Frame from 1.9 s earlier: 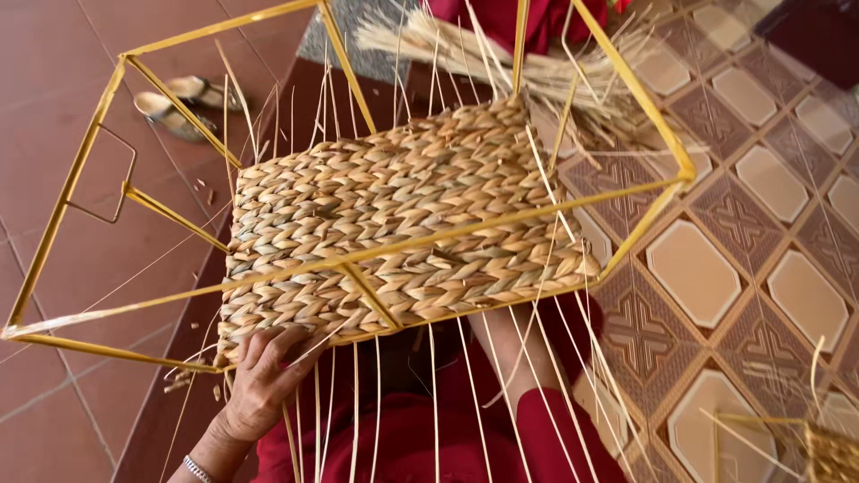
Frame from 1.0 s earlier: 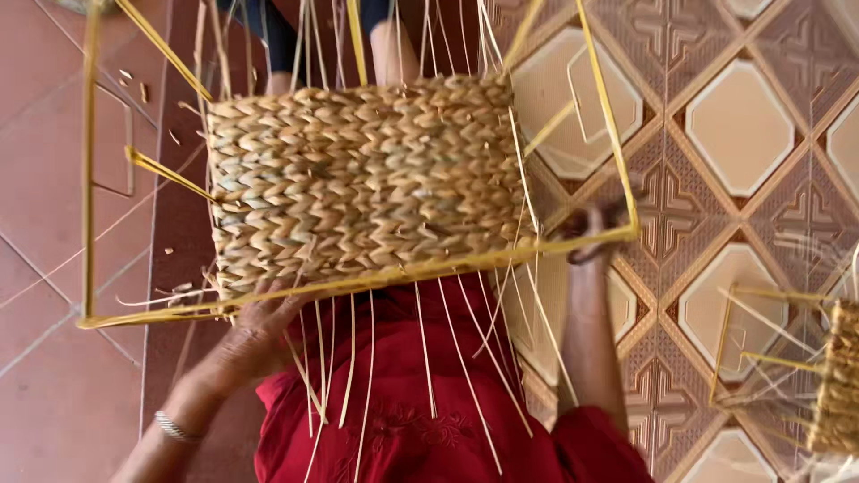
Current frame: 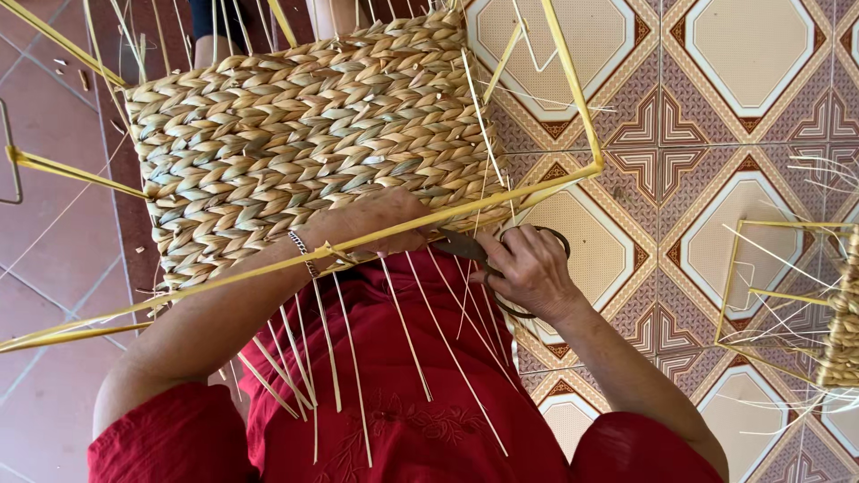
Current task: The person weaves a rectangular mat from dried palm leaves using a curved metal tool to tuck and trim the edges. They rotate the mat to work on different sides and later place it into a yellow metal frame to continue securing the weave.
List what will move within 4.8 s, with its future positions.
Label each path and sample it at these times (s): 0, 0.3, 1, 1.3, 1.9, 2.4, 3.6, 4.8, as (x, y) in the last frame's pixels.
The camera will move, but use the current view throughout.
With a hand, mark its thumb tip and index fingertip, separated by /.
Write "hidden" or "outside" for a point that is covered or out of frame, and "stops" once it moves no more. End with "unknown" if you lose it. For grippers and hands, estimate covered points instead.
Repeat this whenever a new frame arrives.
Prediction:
woven mat in yellow metal frame: (311, 150) (312, 147) (311, 155) (312, 156) (308, 164) (314, 171) (317, 181) (307, 191)
dark metal scissors: (486, 256) (481, 254) (480, 257) (477, 261) (494, 265) (468, 273) (454, 275) (438, 248)
left hand: (426, 240)/(415, 238) (434, 236)/(423, 226) (431, 240)/(425, 233) (429, 232)/(423, 232) (404, 237)/(406, 224) (400, 232)/(401, 225) (396, 218)/(396, 211) (389, 227)/(385, 220)
right hand: (472, 275)/(483, 236) (467, 273)/(480, 235) (465, 284)/(479, 233) (463, 278)/(475, 230) (480, 285)/(488, 232) (472, 289)/(453, 253) (472, 267)/(450, 238) (441, 276)/(438, 227)

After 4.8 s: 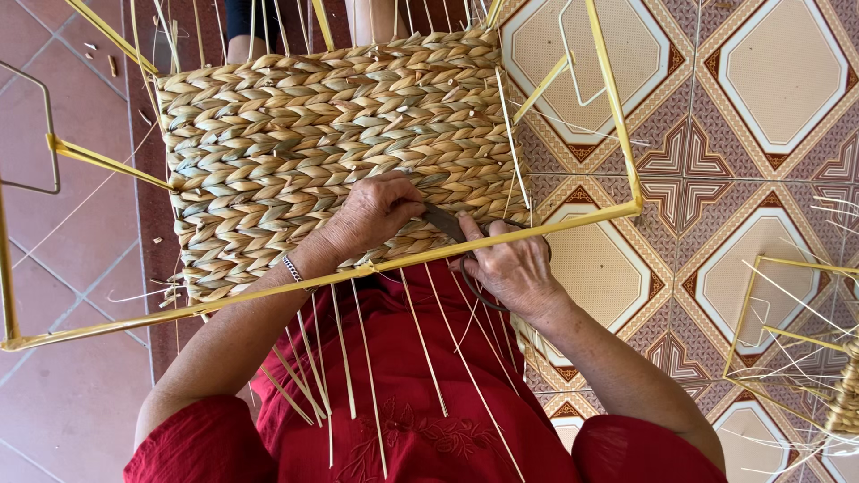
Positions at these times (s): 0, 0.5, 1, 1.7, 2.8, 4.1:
woven mat in yellow metal frame: (344, 164) (344, 165) (345, 174) (342, 187) (342, 178) (352, 165)
dark metal scissors: (463, 237) (461, 235) (479, 256) (470, 230) (455, 231) (457, 240)
left hand: (421, 211)/(417, 203) (420, 206)/(413, 202) (356, 167)/(370, 156) (406, 185)/(404, 187) (375, 202)/(378, 200) (381, 230)/(395, 209)
right hand: (462, 266)/(466, 217) (457, 264)/(462, 214) (460, 287)/(476, 226) (465, 271)/(475, 208) stops

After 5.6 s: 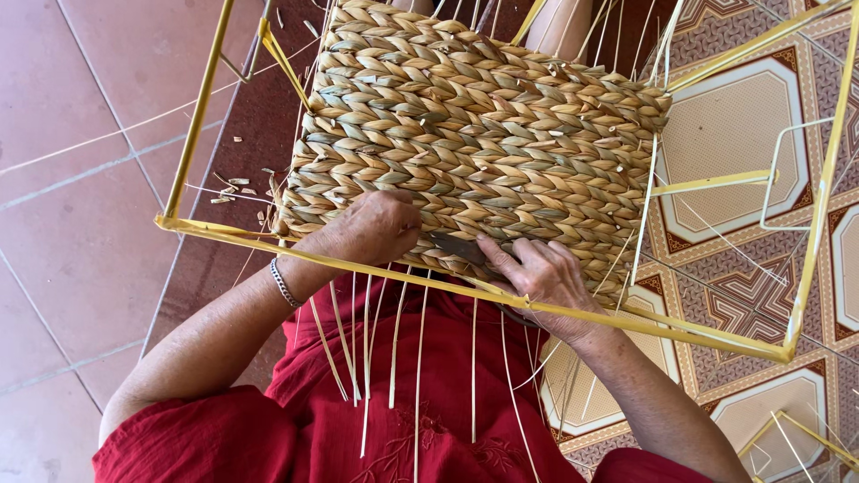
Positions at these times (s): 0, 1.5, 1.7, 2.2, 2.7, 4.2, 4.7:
woven mat in yellow metal frame: (467, 164) (468, 162) (477, 161) (480, 147) (478, 149) (465, 163) (467, 165)
dark metal scissors: (481, 256) (485, 262) (500, 244) (478, 193) (458, 193) (483, 174) (483, 146)
left hand: (416, 229)/(410, 231) (407, 249)/(407, 241) (404, 221)/(404, 227) (430, 144)/(423, 145) (429, 145)/(421, 143) (393, 93)/(399, 100) (419, 98)/(416, 97)
right hand: (484, 288)/(480, 239) (496, 298)/(484, 240) (490, 279)/(505, 222) (480, 228)/(481, 173) (461, 214)/(463, 167) (473, 196)/(480, 154) (480, 178)/(487, 126)

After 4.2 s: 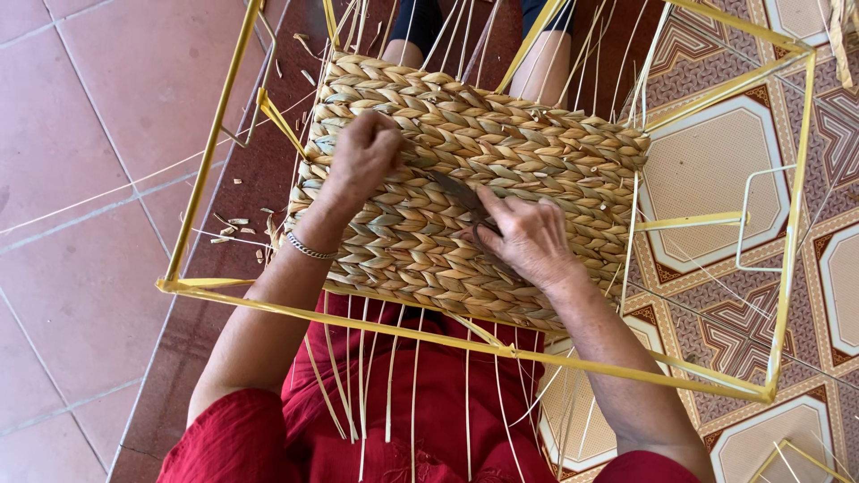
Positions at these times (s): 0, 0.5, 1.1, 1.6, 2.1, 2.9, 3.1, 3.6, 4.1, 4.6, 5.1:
woven mat in yellow metal frame: (460, 196) (462, 197) (462, 194) (458, 194) (454, 192) (465, 195) (463, 195) (459, 191) (469, 207) (469, 207) (467, 217)
dark metal scissors: (478, 207) (477, 180) (469, 181) (517, 182) (532, 211) (534, 255) (531, 248) (527, 248) (493, 247) (423, 241) (411, 240)
left hand: (393, 131)/(398, 137) (417, 135)/(414, 134) (422, 139)/(417, 138) (396, 126)/(397, 125) (459, 192)/(459, 189) (490, 208)/(487, 195) (487, 205)/(490, 197) (484, 180)/(481, 180) (307, 358)/(315, 350) (261, 249)/(265, 238) (338, 238)/(354, 232)
right hand: (469, 227)/(475, 188) (475, 210)/(481, 162) (460, 210)/(473, 163) (501, 211)/(520, 162) (503, 239)/(543, 193) (530, 292)/(545, 237) (528, 286)/(540, 230) (522, 273)/(534, 229) (498, 277)/(488, 226) (438, 272)/(410, 223) (424, 276)/(402, 223)

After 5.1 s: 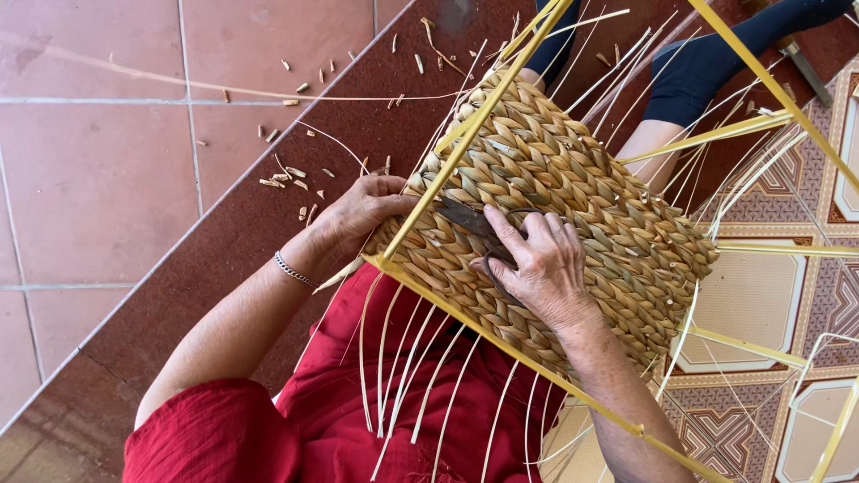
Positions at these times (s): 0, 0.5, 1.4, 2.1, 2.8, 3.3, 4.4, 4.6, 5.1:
dark metal scissors: (487, 229) (486, 230) (489, 225) (471, 228) (499, 209) (498, 206) (528, 220) (517, 243) (504, 241)
left hand: (419, 201)/(430, 200) (422, 210)/(430, 201) (432, 186)/(422, 183) (427, 181)/(425, 176) (436, 170)/(440, 167) (446, 164)/(442, 168) (404, 170)/(405, 159) (417, 212)/(419, 199) (444, 227)/(449, 221)
right hand: (484, 268)/(488, 210) (480, 268)/(487, 207) (492, 263)/(489, 204) (467, 257)/(469, 204) (495, 247)/(509, 192) (498, 243)/(507, 188) (525, 255)/(535, 198) (516, 284)/(520, 223) (512, 276)/(505, 223)

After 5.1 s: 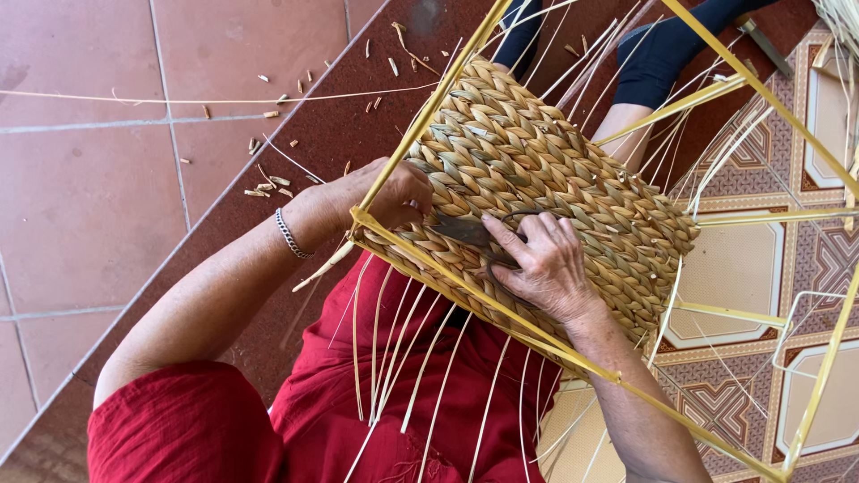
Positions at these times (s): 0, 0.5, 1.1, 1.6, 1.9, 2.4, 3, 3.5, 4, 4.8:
woven mat in yellow metal frame: (526, 219) (532, 231) (537, 235) (531, 227) (543, 223) (540, 213) (537, 204) (538, 204) (537, 206) (535, 221)
dark metal scissors: (483, 235) (471, 234) (481, 240) (490, 251) (493, 242) (470, 238) (436, 231) stops
left hand: (423, 221)/(429, 216) (429, 215)/(438, 212) (396, 169)/(418, 174) (350, 227)/(362, 205) (386, 273)/(388, 268) (397, 231)/(421, 213) (379, 225)/(387, 219) (387, 226)/(386, 219) (347, 243)/(347, 239) (377, 221)/(383, 207)
right hand: (492, 270)/(483, 216) (457, 263)/(462, 210) (469, 265)/(477, 217) (492, 284)/(486, 232) (491, 275)/(491, 224) (473, 269)/(468, 217) (439, 257)/(430, 208) (432, 262)/(430, 212) (440, 266)/(440, 213) (444, 263)/(434, 214)

